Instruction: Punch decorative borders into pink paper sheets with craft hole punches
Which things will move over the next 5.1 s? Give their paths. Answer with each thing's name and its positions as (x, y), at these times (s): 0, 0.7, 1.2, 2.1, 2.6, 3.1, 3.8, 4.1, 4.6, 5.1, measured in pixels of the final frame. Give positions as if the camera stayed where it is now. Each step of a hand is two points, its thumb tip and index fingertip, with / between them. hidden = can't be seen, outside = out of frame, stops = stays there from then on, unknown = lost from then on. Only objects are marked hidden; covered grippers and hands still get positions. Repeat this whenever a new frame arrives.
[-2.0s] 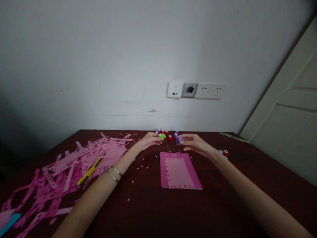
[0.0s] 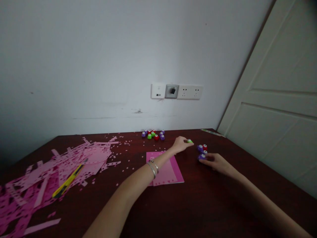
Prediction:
green craft punch: (190, 141) (155, 141) (147, 139) (149, 137) stops
purple craft punch: (202, 157) (166, 147) (162, 141) (161, 137) (161, 137) (161, 137) (161, 137) (161, 137) hidden hidden
purple craft punch: (200, 148) (200, 148) (200, 148) (200, 148) (198, 144) (174, 139) (153, 139) stops
purple craft punch: (205, 153) (205, 153) (205, 153) (205, 153) (207, 152) (194, 148) (161, 138) stops
red craft punch: (205, 147) (205, 147) (205, 147) (205, 147) (205, 147) (205, 147) (205, 147) (205, 147) (205, 147) (175, 145)
left hand: (194, 144)/(190, 145) (156, 143)/(156, 144) (150, 141)/(147, 142) (188, 146)/(185, 143) (202, 147)/(200, 147) (173, 138)/(178, 141) (156, 143)/(152, 143) (157, 141)/(154, 139) (152, 147)/(151, 148) (153, 159)/(154, 159)
right hand: (199, 160)/(201, 162) (169, 147)/(166, 150) (162, 144)/(164, 142) (202, 154)/(211, 156) (206, 152)/(208, 156) (199, 149)/(192, 150) (160, 142)/(163, 142) (162, 140)/(165, 138) (202, 146)/(207, 142) (177, 144)/(172, 138)

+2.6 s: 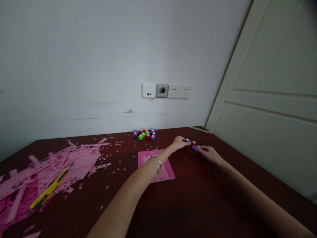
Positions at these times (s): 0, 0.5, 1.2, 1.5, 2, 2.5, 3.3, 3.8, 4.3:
purple craft punch: (188, 141) (164, 138) (145, 139) stops
purple craft punch: (196, 148) (183, 145) (153, 138) stops
red craft punch: (194, 143) (194, 143) (194, 143) (194, 143) (195, 143) (166, 142) (164, 139) stops
left hand: (191, 144)/(189, 144) (163, 137)/(168, 139) (147, 142)/(144, 143) (148, 141)/(145, 138) (143, 146)/(143, 148) (144, 158)/(145, 158) (62, 179)/(60, 180) unknown
right hand: (195, 148)/(197, 152) (187, 146)/(181, 147) (152, 142)/(155, 141) (154, 139)/(157, 137) (192, 143)/(196, 139) (168, 142)/(163, 136) (162, 136)/(166, 132) (174, 142)/(172, 137) (164, 155)/(162, 153)

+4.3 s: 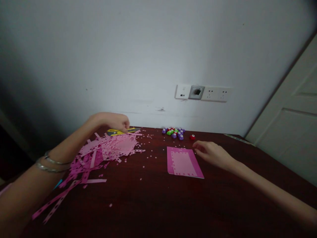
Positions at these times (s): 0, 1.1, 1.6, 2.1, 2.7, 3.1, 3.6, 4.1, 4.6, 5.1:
yellow utility knife: hidden (200, 156) (200, 158) (203, 157) (205, 157) (226, 203) (215, 204) (210, 200) (203, 191) (203, 192)
light pink punched paper sheet: (183, 163) (185, 163) (186, 169) (188, 200) (185, 193) (187, 194) (188, 196) stops
right hand: (196, 151)/(194, 150) (199, 161)/(198, 162) (200, 163)/(199, 165) (204, 164)/(201, 162) (208, 164)/(204, 156) (228, 208)/(218, 194) (218, 209)/(207, 195) (212, 205)/(204, 196) (214, 207)/(203, 191) (215, 210)/(205, 195)

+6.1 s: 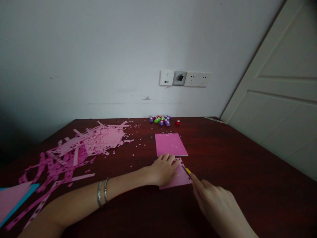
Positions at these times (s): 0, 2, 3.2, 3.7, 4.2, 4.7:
yellow utility knife: (189, 173) (227, 189) (194, 169) (190, 164) (188, 163) (190, 167)
light pink punched paper sheet: (175, 173) (174, 181) (179, 175) stops
left hand: (179, 174)/(180, 162) (167, 189)/(187, 184) (179, 182)/(182, 165) (180, 183)/(182, 163) (183, 185)/(183, 161) (183, 185)/(184, 162)
right hand: (200, 187)/(191, 175) (236, 207)/(225, 185) (199, 175)/(191, 165) (196, 174)/(188, 163) (195, 174)/(188, 164) (198, 180)/(190, 169)

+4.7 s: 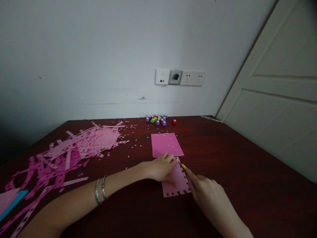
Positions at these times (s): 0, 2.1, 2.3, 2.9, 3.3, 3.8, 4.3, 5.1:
yellow utility knife: (185, 168) hidden (212, 185) (189, 172) (182, 167) (179, 165) (179, 166) (182, 174)
light pink punched paper sheet: (174, 177) (174, 176) (171, 181) (167, 176) stops
left hand: (178, 186)/(179, 163) (174, 186)/(180, 168) (164, 190)/(180, 184) (169, 186)/(172, 181) (170, 186)/(172, 168) (170, 185)/(173, 165) (169, 185)/(174, 165) (170, 184)/(174, 168)

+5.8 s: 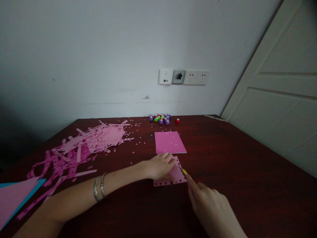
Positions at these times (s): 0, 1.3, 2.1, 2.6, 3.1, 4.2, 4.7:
yellow utility knife: (185, 173) hidden (208, 170) (193, 170) (186, 168) (189, 178) hidden
light pink punched paper sheet: (170, 171) (169, 172) (168, 177) (173, 179) (176, 180) stops
left hand: (174, 179)/(177, 163) (176, 181)/(174, 163) (171, 178)/(178, 178) (175, 184)/(175, 168) (179, 185)/(176, 162) stops

